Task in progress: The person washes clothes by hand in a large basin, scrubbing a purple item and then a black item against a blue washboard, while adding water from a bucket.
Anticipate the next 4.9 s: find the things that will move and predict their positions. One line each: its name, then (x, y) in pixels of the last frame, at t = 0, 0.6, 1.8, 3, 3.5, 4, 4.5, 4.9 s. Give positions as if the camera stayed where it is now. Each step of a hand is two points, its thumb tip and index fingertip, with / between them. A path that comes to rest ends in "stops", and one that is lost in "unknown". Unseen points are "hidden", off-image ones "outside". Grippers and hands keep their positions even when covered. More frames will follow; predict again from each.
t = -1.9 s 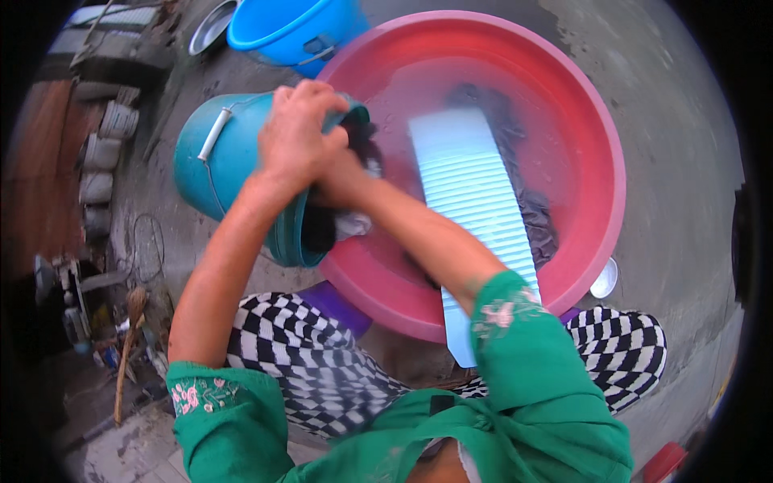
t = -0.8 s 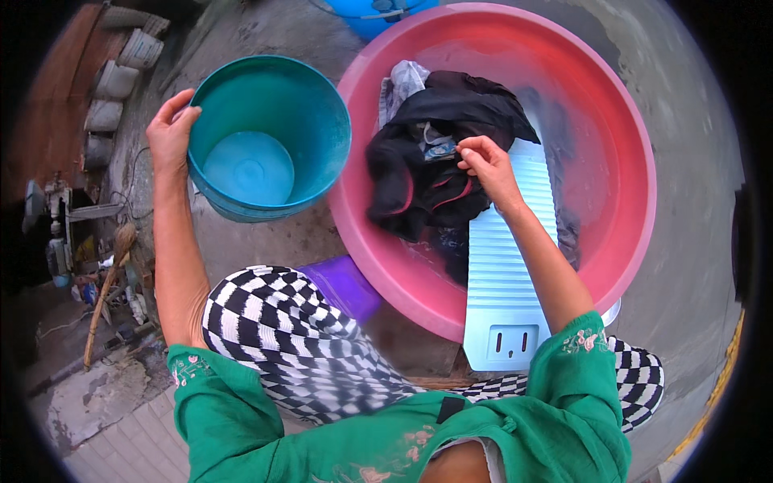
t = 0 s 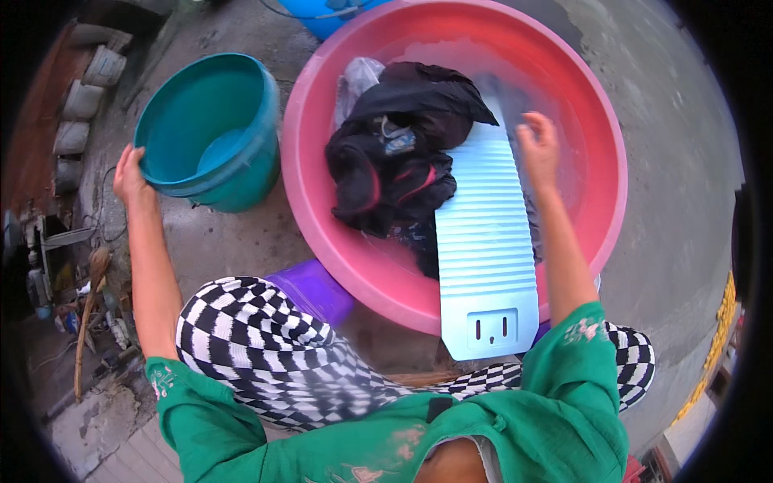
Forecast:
teal bucket: (211, 133) (244, 122) (260, 112) stops
light blue washboard: (486, 235) (523, 249) (570, 211) (539, 208) (545, 214) (623, 241) (625, 249) (608, 216)
black garment with gray lining: (429, 99) (429, 99) (438, 130) (479, 154) (479, 154) (479, 154) (545, 249) (464, 103)
pale lavender garment: (358, 85) (358, 85) (358, 85) (354, 119) (463, 224) stops
black garment with pink trim: (384, 184) (384, 184) (418, 223) (451, 245) stops
left hand: (147, 142)/(141, 137) (210, 107)/(192, 88) (412, 186)/(407, 150) (347, 106)/(339, 92) (437, 175)/(445, 140) (444, 183)/(449, 160) (490, 224)/(478, 232) (406, 43)/(435, 60)
right hand: (524, 134)/(530, 124) (529, 189)/(528, 188) (574, 186)/(569, 187) (553, 176)/(550, 180) (569, 177)/(565, 185) (631, 160)/(621, 163) (627, 166)/(620, 169) (600, 156)/(591, 162)

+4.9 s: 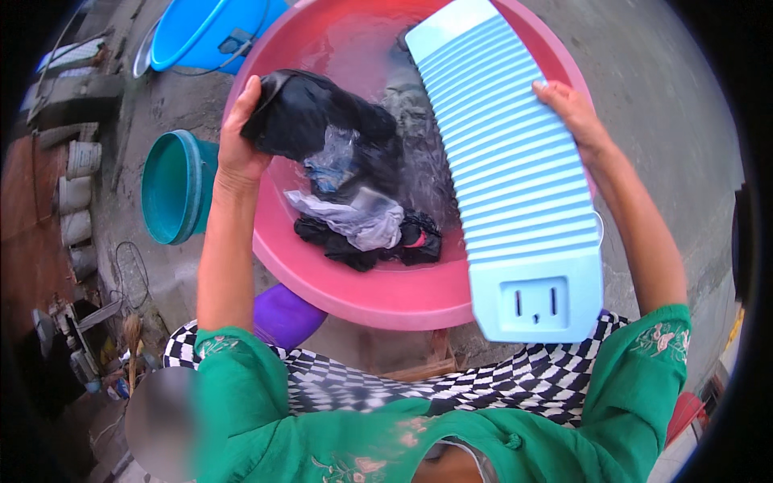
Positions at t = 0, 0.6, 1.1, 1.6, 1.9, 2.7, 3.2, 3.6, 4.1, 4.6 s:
light blue washboard: (513, 169) (435, 188) (437, 184) (443, 185) (443, 185) (443, 185) (456, 191) (444, 195) (433, 186) (428, 172)
black garment with gray lining: (312, 115) (338, 159) (338, 180) (267, 106) (263, 71) (424, 137) (410, 139) (410, 139) (410, 139) (390, 136)
left hand: (252, 83)/(285, 82) (349, 205)/(344, 203) (385, 220)/(379, 221) (244, 79)/(244, 86) (221, 20)/(222, 14) (395, 216)/(385, 187) (401, 210)/(375, 193) (397, 223)/(368, 207) (471, 264)/(475, 225) (487, 277)/(494, 238)
right hand: (532, 88)/(529, 98) (486, 150)/(479, 155) (479, 149)/(476, 155) (585, 175)/(584, 168) (598, 263)/(600, 255) (575, 255)/(576, 232) (578, 250)/(576, 245) (575, 244)/(581, 240) (499, 133)/(498, 134) (389, 138)/(392, 113)

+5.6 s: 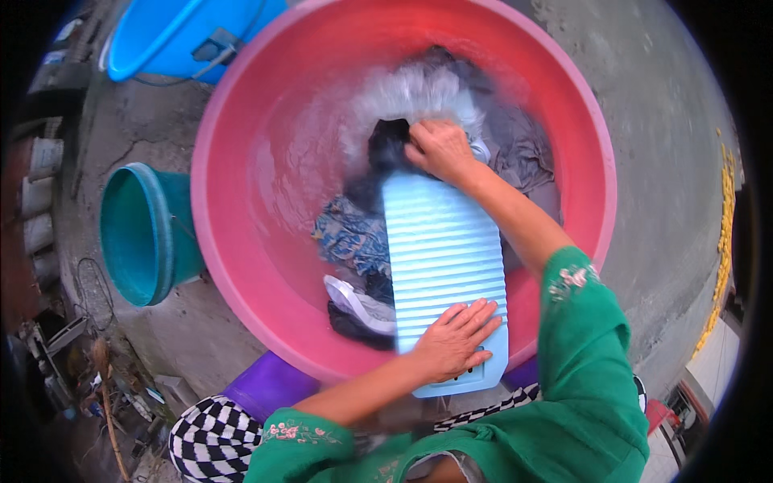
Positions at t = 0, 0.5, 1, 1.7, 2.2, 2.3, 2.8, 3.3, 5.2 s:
light blue washboard: (442, 248) (435, 252) (441, 236) (437, 244) (433, 243) (425, 242) (428, 239) (430, 245) (428, 246)
black garment with gray lining: (399, 145) (453, 186) (443, 159) (436, 143) (440, 141) (431, 175) (357, 143) (426, 201) (405, 184)
left hand: (486, 350)/(497, 316) (467, 292)/(472, 255) (468, 317)/(483, 285) (473, 318)/(488, 284) (470, 313)/(486, 280) (466, 314)/(482, 280) (465, 310)/(482, 278) (460, 311)/(477, 278) (467, 308)/(481, 277)
right hand: (410, 157)/(420, 149) (459, 200)/(455, 177) (411, 156)/(409, 139) (389, 161)/(395, 142) (400, 151)/(403, 140) (417, 215)/(410, 202) (344, 117)/(350, 115) (410, 226)/(401, 205) (414, 184)/(411, 171)

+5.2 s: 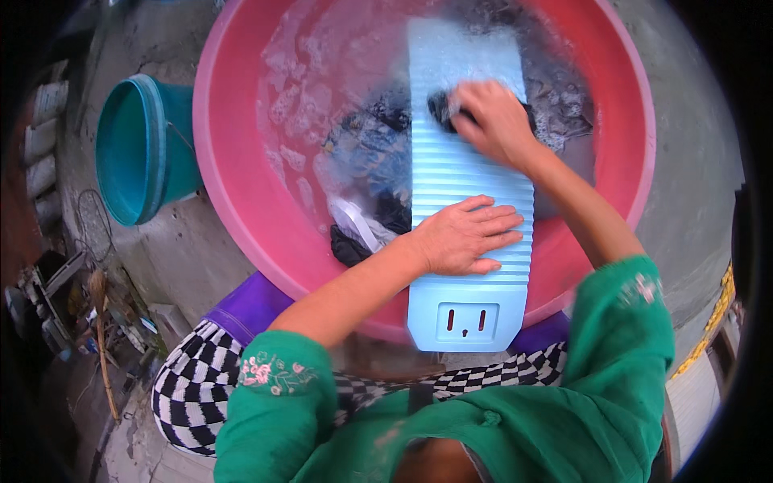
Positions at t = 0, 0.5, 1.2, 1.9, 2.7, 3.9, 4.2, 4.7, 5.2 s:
light blue washboard: (471, 187) (483, 183) (483, 179) (502, 183) (488, 181) (501, 185) (509, 187) stops
black garment with gray lining: (459, 111) (460, 107) (460, 132) (448, 50) (467, 150) (496, 114) (513, 76) (515, 64) (518, 69)
right hand: (464, 115)/(463, 101) (461, 115)/(455, 95) (465, 130)/(470, 108) (441, 52)/(458, 35) (484, 165)/(490, 134) (439, 138)/(434, 126) (447, 63)/(449, 54) (449, 62)/(454, 53) (448, 72)/(454, 63)

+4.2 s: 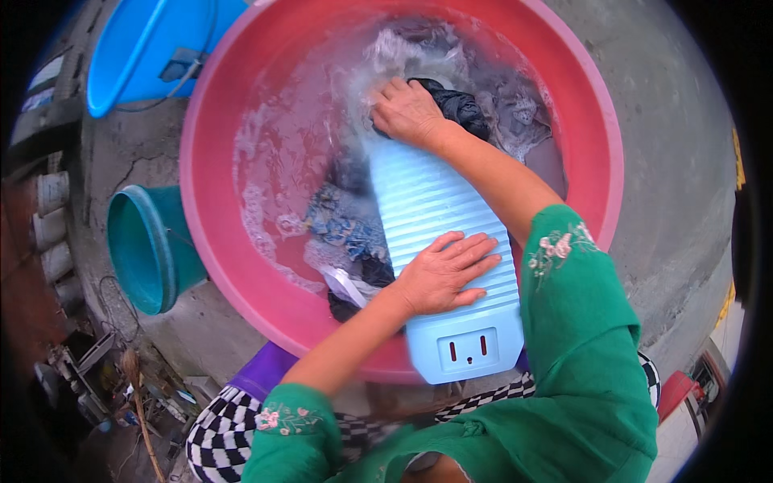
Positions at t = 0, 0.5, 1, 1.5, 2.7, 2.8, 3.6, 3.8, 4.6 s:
light blue washboard: (441, 227) (445, 225) (444, 227) (435, 226) (425, 215) (433, 218) (437, 224) (439, 242) (442, 236)
black garment with gray lining: (444, 106) (444, 93) (447, 97) (404, 168) (414, 214) (391, 169) (392, 112) (396, 135) (336, 87)
left hand: (480, 293)/(497, 257) (481, 290)/(497, 255) (481, 291)/(494, 255) (476, 287)/(492, 251) (477, 290)/(490, 253) (484, 290)/(497, 254) (484, 285)/(496, 249) (472, 261)/(470, 222) (298, 146)/(304, 128)
right hand: (382, 116)/(381, 108) (385, 115)/(386, 105) (385, 124)/(388, 115) (427, 197)/(420, 181) (408, 228)/(405, 202) (389, 170)/(393, 146) (378, 114)/(394, 98) (398, 131)/(408, 116) (438, 2)/outside

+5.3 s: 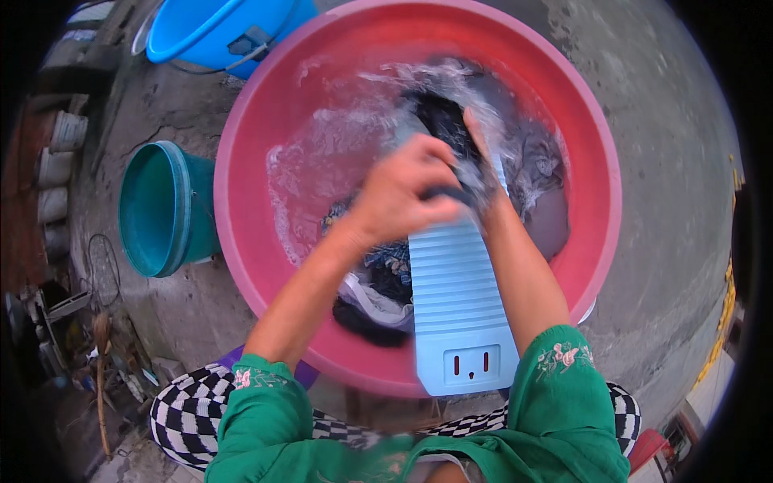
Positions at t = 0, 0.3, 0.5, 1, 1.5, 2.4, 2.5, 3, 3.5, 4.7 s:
light blue washboard: (457, 254) (457, 254) (457, 254) (436, 235) (465, 244) stops
black garment with gray lining: (444, 139) (420, 191) (349, 145) (287, 212) (322, 183) (376, 248) (380, 247) (414, 272) (382, 236) outside
left hand: (451, 200)/(442, 188) (422, 125)/(409, 134) (282, 157)/(278, 163) (333, 196)/(328, 178) (328, 207)/(318, 178) (350, 224)/(392, 212) (355, 229)/(393, 215) (385, 299)/(427, 259) (441, 283)/(431, 266) (213, 77)/(225, 67)
right hand: (461, 113)/(431, 128) (421, 143)/(404, 147) (389, 120)/(382, 123) (420, 173)/(425, 153) (405, 173)/(406, 175) (361, 223)/(366, 215) (360, 217)/(365, 209) (443, 236)/(396, 189) (357, 247)/(378, 237) (440, 226)/(452, 206)

